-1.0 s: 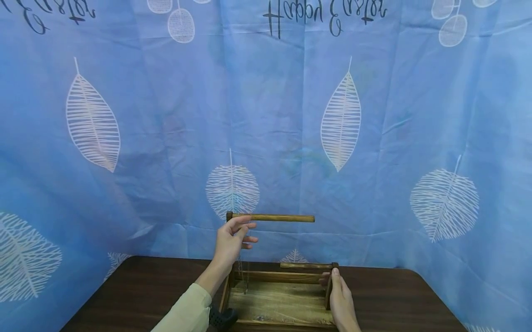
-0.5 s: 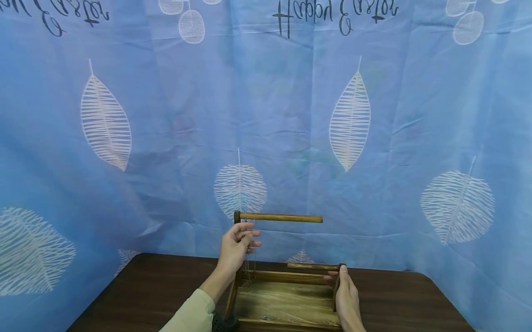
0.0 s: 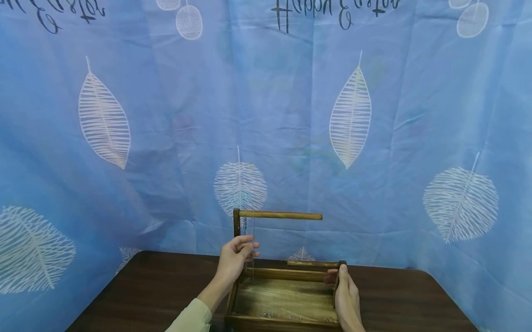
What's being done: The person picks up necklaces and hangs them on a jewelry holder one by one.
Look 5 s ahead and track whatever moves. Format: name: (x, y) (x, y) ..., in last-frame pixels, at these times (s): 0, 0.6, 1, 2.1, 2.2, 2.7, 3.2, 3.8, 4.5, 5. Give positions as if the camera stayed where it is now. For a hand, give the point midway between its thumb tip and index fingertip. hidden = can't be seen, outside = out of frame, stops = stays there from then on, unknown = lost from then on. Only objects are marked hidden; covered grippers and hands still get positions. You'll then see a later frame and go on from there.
silver link chain necklace: (242, 312) (242, 312) (242, 312) (242, 312) (242, 312) (240, 312) (241, 310) (243, 302) (246, 287) (247, 278)
left hand: (260, 240) (258, 260) (259, 284) (248, 313) (248, 314) (248, 313) (248, 313) (253, 295) (255, 268) (255, 250)

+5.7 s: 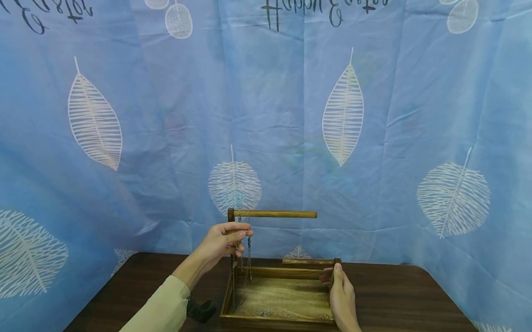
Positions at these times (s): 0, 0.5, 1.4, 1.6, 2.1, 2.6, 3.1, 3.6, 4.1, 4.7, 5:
silver link chain necklace: (242, 268) (247, 259) (268, 249) (273, 245) (284, 240) (296, 237) (306, 237) (311, 235) (303, 235) (293, 238) (286, 239)
left hand: (255, 230) (260, 223) (283, 206) (289, 204) (300, 202) (314, 201) (326, 203) (326, 201) (315, 200) (305, 202) (299, 202)

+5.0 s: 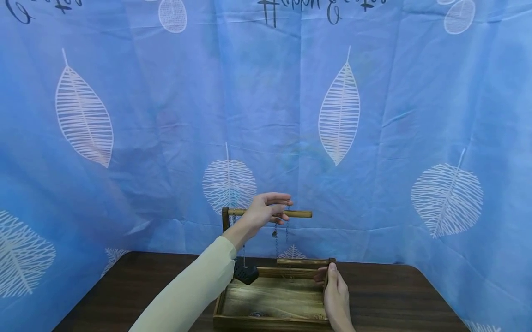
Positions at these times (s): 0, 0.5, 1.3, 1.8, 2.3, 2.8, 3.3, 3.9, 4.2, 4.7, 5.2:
silver link chain necklace: (281, 238) (269, 241) (257, 248) (252, 249) (259, 249) stops
left hand: (294, 201) (282, 202) (269, 211) (266, 223) (266, 231) (263, 232) (261, 240) (258, 266) (262, 285) (263, 307) (264, 313)

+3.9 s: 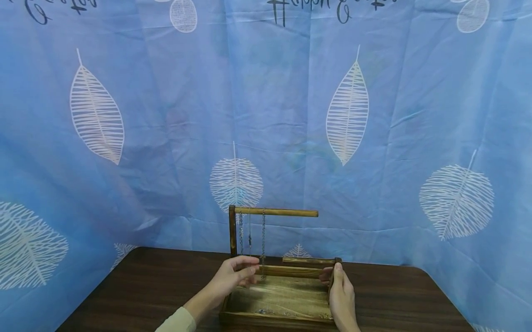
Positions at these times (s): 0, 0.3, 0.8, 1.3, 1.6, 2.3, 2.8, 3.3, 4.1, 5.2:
thin necklace with silver ring pendant: (262, 312) (262, 312) (262, 312) (263, 310) (263, 310) (264, 310) (263, 307) (260, 295) (252, 261) (265, 208)
left hand: (264, 264) (267, 283) (269, 304) (269, 311) (269, 312) (269, 311) (268, 313) (267, 299) (262, 257) (276, 205)

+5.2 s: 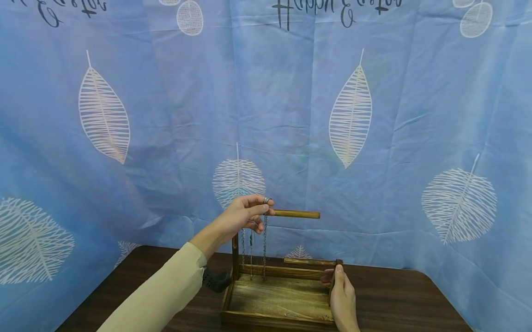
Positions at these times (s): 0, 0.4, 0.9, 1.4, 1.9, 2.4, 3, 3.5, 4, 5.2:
thin necklace with silver ring pendant: (267, 208) (273, 206) (286, 205) (304, 205) (315, 208) (325, 209) (318, 206) (308, 204) (295, 206) (280, 221)
left hand: (278, 206) (283, 202) (297, 201) (316, 202) (329, 205) (337, 204) (329, 200) (320, 199) (307, 202) (291, 223)

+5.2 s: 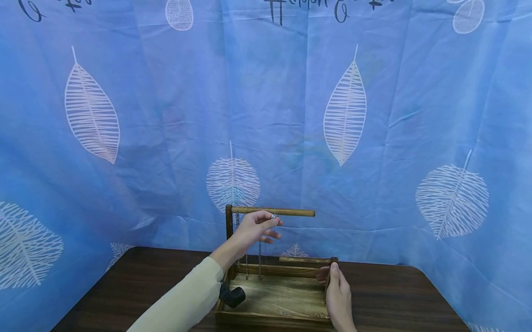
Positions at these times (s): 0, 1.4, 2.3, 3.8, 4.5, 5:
thin necklace with silver ring pendant: (275, 219) (273, 253) stops
left hand: (286, 222) (279, 274) (278, 283) (298, 305) (308, 315) (310, 315)

